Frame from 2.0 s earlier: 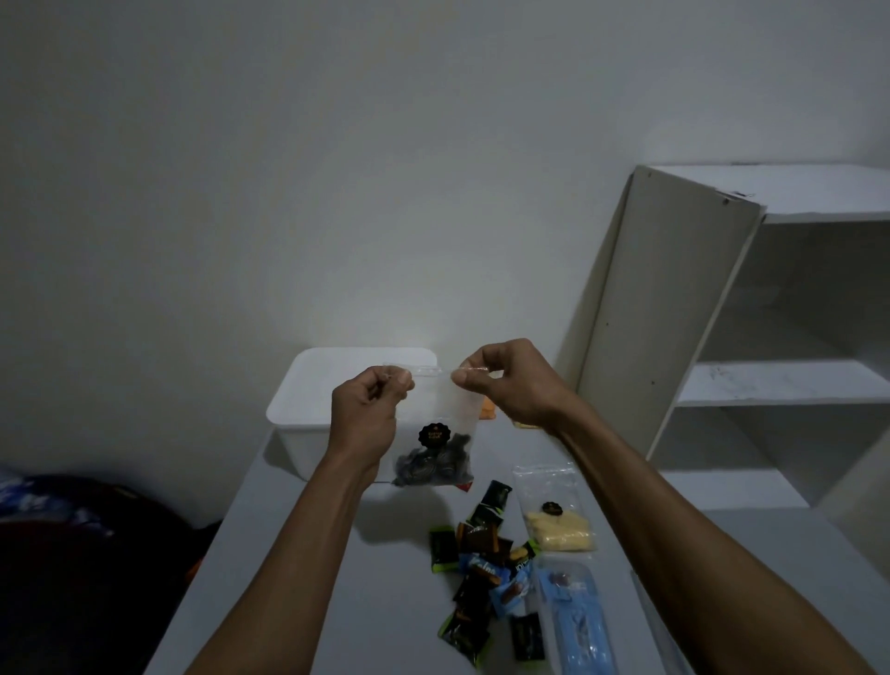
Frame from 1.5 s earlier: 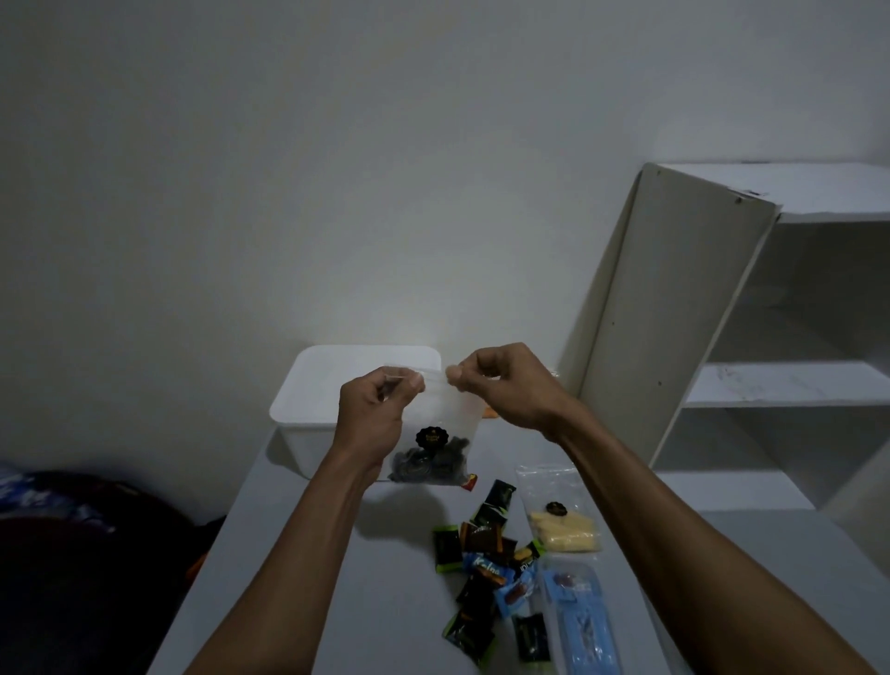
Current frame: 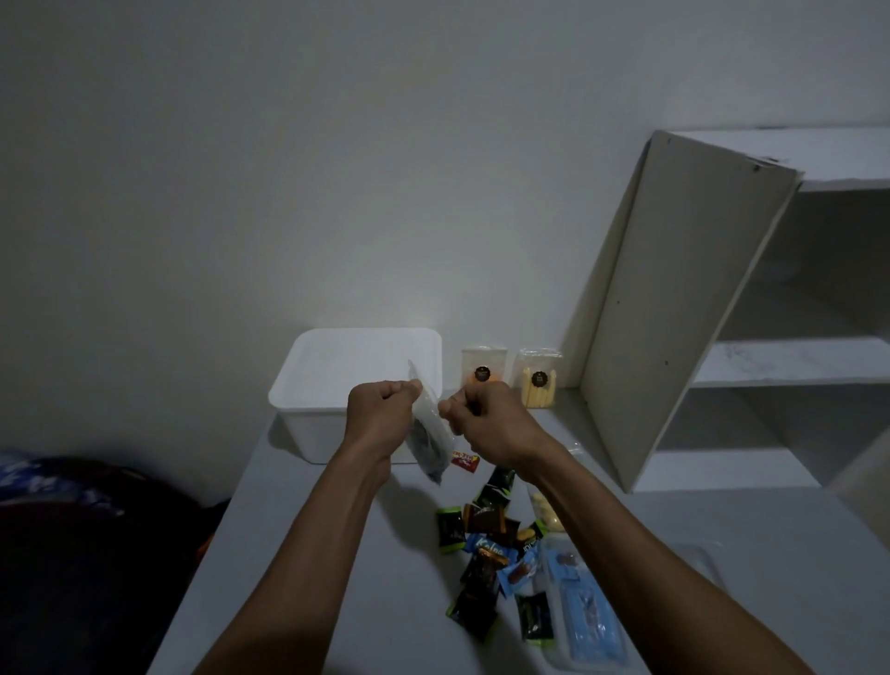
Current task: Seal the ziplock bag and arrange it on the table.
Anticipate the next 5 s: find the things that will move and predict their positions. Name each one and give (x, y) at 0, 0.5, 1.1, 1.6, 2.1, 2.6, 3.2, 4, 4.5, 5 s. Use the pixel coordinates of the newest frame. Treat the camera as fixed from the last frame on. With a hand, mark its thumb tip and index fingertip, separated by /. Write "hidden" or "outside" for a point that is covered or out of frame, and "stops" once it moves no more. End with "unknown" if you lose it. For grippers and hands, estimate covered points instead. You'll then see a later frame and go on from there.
ziplock bag of dark snacks: (430, 429) (436, 446) (464, 463) (504, 433) (503, 377) (504, 421) (489, 383) (489, 383) hidden hidden
ziplock bag of pale yellow snacks: (547, 511) (547, 511) (547, 511) (547, 511) (547, 511) (547, 511) (547, 511) (566, 373) (596, 314) (638, 325)
left hand: (420, 383)/(426, 391) (431, 410)/(436, 420) (429, 403)/(434, 405) (479, 383)/(482, 385) (484, 348)/(488, 346) (482, 379)/(482, 378) (519, 413)/(512, 428) (530, 438)/(529, 449) (483, 364)/(484, 364) (504, 341)/(512, 344)
right hand: (444, 399)/(450, 424) (448, 411)/(450, 437) (489, 412)/(499, 432) (548, 392)/(547, 400) (534, 351)/(533, 357) (526, 379)/(527, 383) (567, 426)/(568, 421) (570, 427)/(570, 430) (558, 396)/(558, 399) (524, 339)/(526, 325)

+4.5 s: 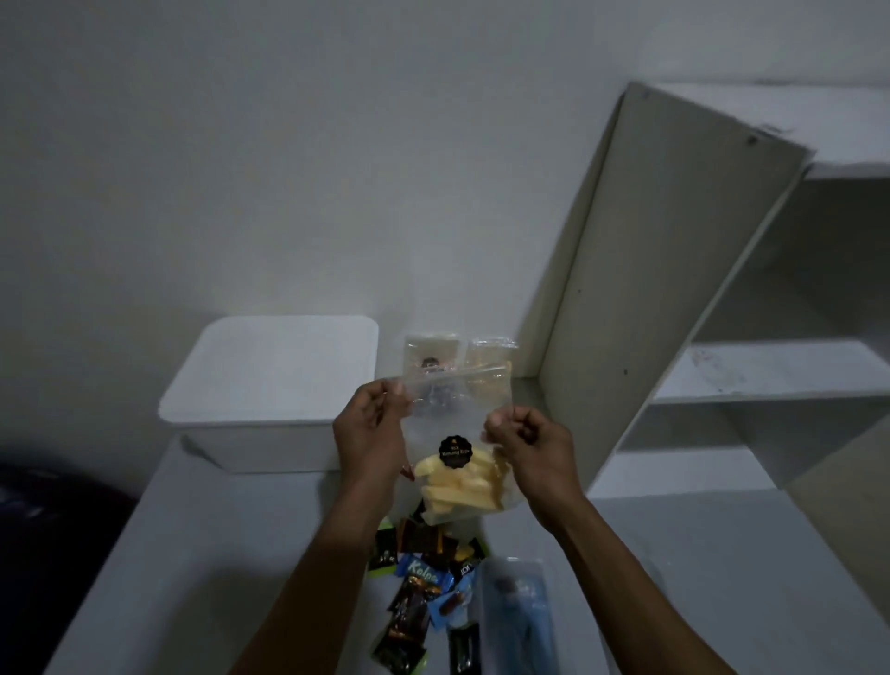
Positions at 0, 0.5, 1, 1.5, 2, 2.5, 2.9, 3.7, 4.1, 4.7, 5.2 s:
left hand: (399, 384)/(402, 382) (416, 365)/(426, 371) (425, 360)/(435, 367) (433, 362)/(443, 367) (432, 362)/(435, 362) (416, 361)/(416, 363) (404, 361)/(404, 359) (415, 346)/(420, 351) (435, 358)/(436, 369) (444, 376)/(449, 402) (448, 401)/(455, 430)
right hand: (493, 420)/(493, 423) (440, 366)/(446, 343) (442, 357)/(450, 362) (453, 357)/(458, 360) (463, 363)/(472, 367) (477, 360)/(487, 368) (495, 358)/(509, 371) (464, 358)/(482, 374) (458, 367)/(470, 393) (465, 379)/(473, 405) (471, 409)/(482, 439)

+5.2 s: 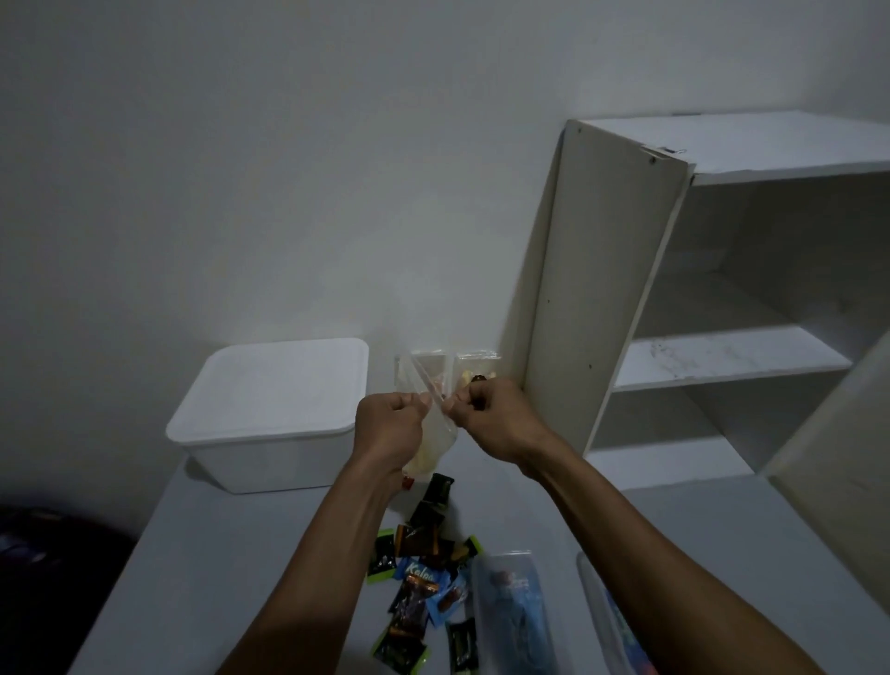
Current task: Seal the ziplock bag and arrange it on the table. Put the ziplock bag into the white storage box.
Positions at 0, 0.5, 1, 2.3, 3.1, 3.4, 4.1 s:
ziplock bag of pale yellow snacks: (432, 423) (436, 434) (462, 445) (482, 390) stops
left hand: (427, 395)/(433, 416) (399, 375)/(405, 374) (423, 403)/(422, 400) (464, 357)/(448, 358) (414, 390)/(409, 383) (279, 480)/(276, 471) (220, 404)/(197, 395)
right hand: (447, 399)/(456, 422) (489, 389)/(486, 405) (506, 407)/(507, 417) (510, 368)/(515, 365) (468, 386)/(470, 379) (366, 452)/(376, 438) (320, 389)/(352, 371)

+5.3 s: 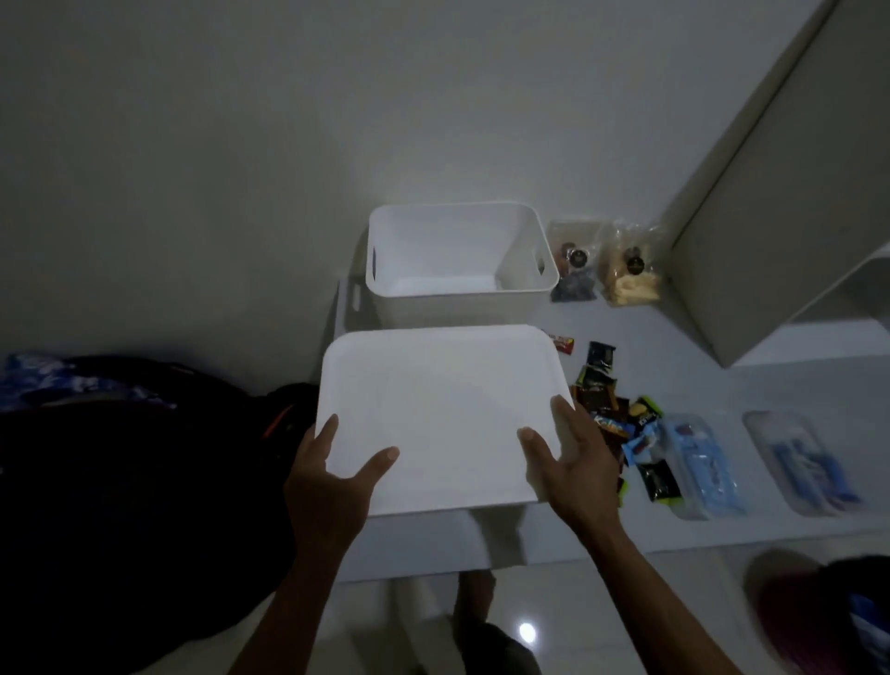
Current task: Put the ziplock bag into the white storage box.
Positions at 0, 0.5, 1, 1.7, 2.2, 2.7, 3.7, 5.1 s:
ziplock bag of dark snacks: (576, 264) (576, 264) (576, 264) (576, 264) (576, 264) (586, 260) (618, 232) (501, 217)
ziplock bag of pale yellow snacks: (634, 266) (634, 266) (634, 266) (634, 266) (634, 266) (632, 270) (669, 236) (489, 254)
white storage box lid: (444, 416) (446, 464) (448, 465) (495, 386) stops
left hand: (394, 457)/(337, 420) (410, 494)/(357, 462) (413, 500)/(366, 467) (579, 389)/(550, 365) (637, 250)/(611, 244) (583, 242)/(555, 245) (602, 207)/(597, 216) (487, 173)/(481, 179)
right hand: (528, 435)/(560, 402) (509, 478)/(539, 454) (509, 485)/(534, 457) (649, 402)/(658, 384) (694, 246)/(700, 234) (661, 240)/(691, 214) (707, 199)/(695, 202) (526, 204)/(526, 204)

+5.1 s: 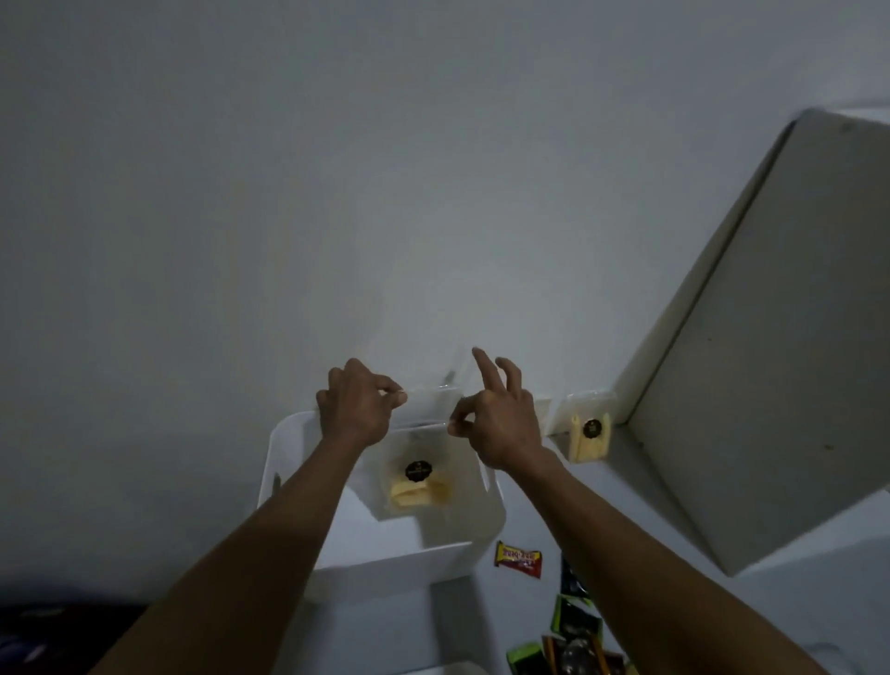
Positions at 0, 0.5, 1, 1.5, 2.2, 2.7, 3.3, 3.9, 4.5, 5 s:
ziplock bag of orange snacks: (521, 430) (521, 430) (521, 430) (521, 430) (524, 428) (529, 431) (550, 438) (525, 400) (400, 467) (430, 487)
ziplock bag of yellow sticks: (591, 429) (591, 429) (591, 429) (591, 429) (594, 427) (594, 430) (598, 436) (620, 385) (428, 485) (439, 508)
left hand: (403, 389)/(397, 393) (412, 409)/(410, 413) (393, 391)/(385, 391) (524, 435)/(507, 425) (538, 430)/(501, 430) (530, 430)/(509, 424) (542, 415)/(536, 420) (516, 352)/(516, 356) (396, 404)/(390, 408) (421, 453)/(415, 451)
right hand: (452, 426)/(453, 423) (453, 426)/(454, 424) (462, 421)/(474, 395) (609, 456)/(618, 431) (607, 424)/(621, 409) (601, 426)/(611, 415) (611, 415)/(608, 417) (636, 350)/(631, 346) (436, 441)/(438, 434) (449, 483)/(453, 483)

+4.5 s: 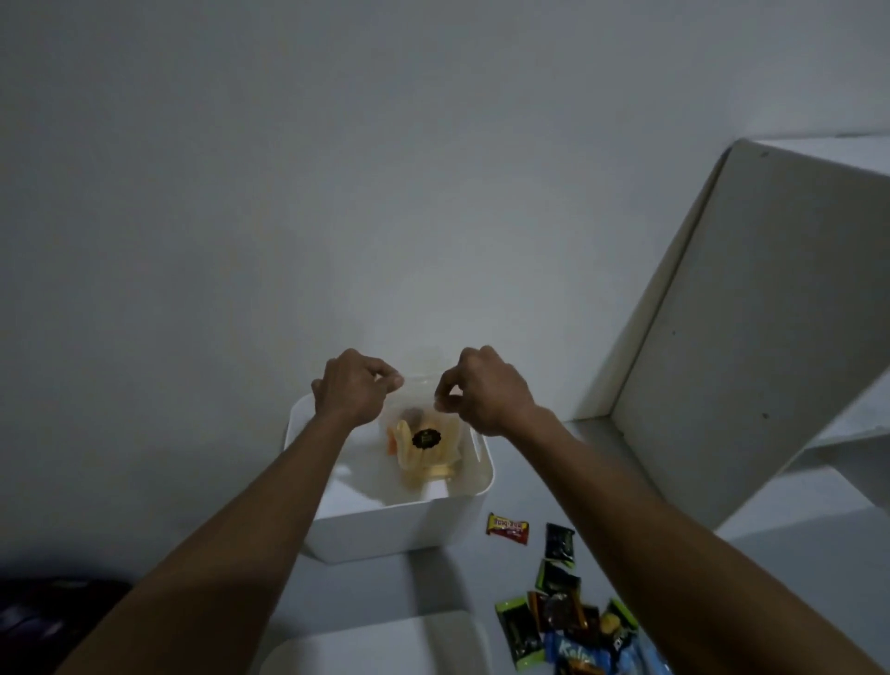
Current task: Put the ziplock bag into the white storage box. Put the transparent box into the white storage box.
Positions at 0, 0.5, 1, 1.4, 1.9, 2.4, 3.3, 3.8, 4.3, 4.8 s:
ziplock bag of orange snacks: (403, 429) (429, 458) (429, 461) (427, 464) (427, 464) hidden hidden hidden hidden hidden
ziplock bag of yellow sticks: (427, 437) (437, 474) (437, 477) (442, 468) stops
transparent box of assorted snack bars: (785, 654) (785, 654) (785, 654) (785, 654) (785, 654) (785, 654) (779, 668) outside outside outside
left hand: (402, 373)/(397, 377) (421, 426)/(416, 425) (424, 425)/(421, 425) (411, 407)/(403, 407) (572, 469)/(555, 458) outside/(813, 629) outside/(840, 663) outside outside outside
right hand: (434, 399)/(436, 395) (445, 451)/(449, 452) (437, 450)/(445, 438) (462, 433)/(469, 406) (680, 506)/(683, 482) outside outside/(876, 650) outside outside/(768, 668) outside/(810, 672)

